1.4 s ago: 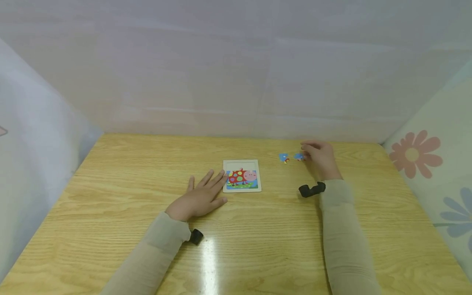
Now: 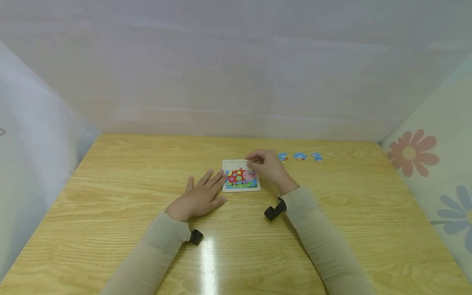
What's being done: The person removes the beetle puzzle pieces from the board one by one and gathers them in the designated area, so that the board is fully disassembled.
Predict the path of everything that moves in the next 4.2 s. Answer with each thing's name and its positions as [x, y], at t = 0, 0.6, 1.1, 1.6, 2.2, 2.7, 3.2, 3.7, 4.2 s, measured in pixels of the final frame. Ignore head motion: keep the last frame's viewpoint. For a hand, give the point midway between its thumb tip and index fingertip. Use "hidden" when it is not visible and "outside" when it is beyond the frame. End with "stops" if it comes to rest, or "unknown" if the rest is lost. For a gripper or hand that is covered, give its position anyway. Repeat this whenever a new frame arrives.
right hand: [241, 161] [229, 173] [228, 175] [228, 175] [228, 174] [228, 171] stops

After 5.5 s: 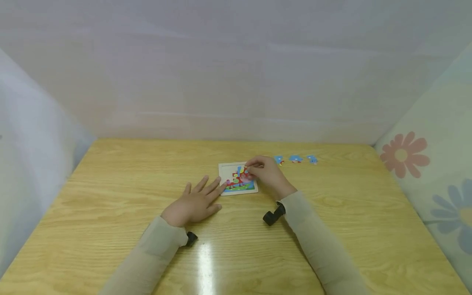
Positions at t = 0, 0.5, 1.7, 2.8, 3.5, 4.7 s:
blue and red spotted puzzle piece: [243, 170] [261, 168] [284, 171] [283, 173] hidden [284, 173]
right hand: [240, 167] [258, 165] [281, 168] [280, 170] [256, 170] [235, 177]

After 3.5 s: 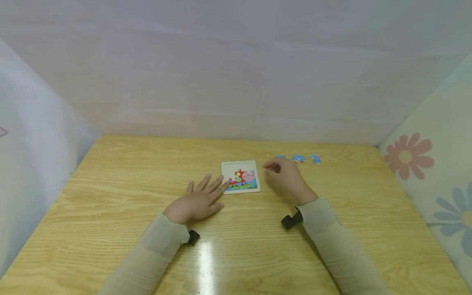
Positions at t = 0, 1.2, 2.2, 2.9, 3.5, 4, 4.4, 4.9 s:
red spotted puzzle piece: [240, 175] [240, 175] [240, 174] [241, 173] [242, 173] [246, 169] [259, 169] [277, 169]
right hand: [259, 169] [237, 176] [238, 175] [238, 174] [238, 169] [243, 165] [255, 165] [274, 165]

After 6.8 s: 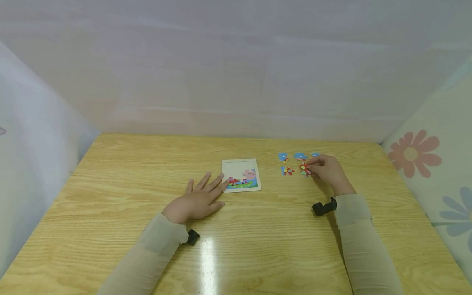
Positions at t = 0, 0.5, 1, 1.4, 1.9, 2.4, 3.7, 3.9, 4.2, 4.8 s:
right hand: [302, 166] [300, 165] [288, 164] [273, 167] [258, 174] [249, 175] [247, 170] [248, 169] stops

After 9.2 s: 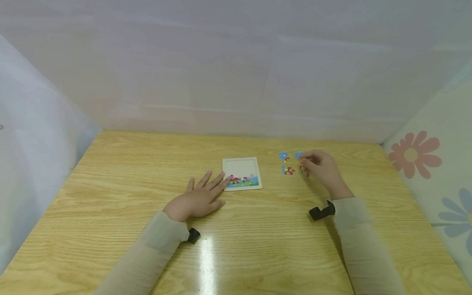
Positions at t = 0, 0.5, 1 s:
right hand: [294, 159] [272, 164] [243, 174]

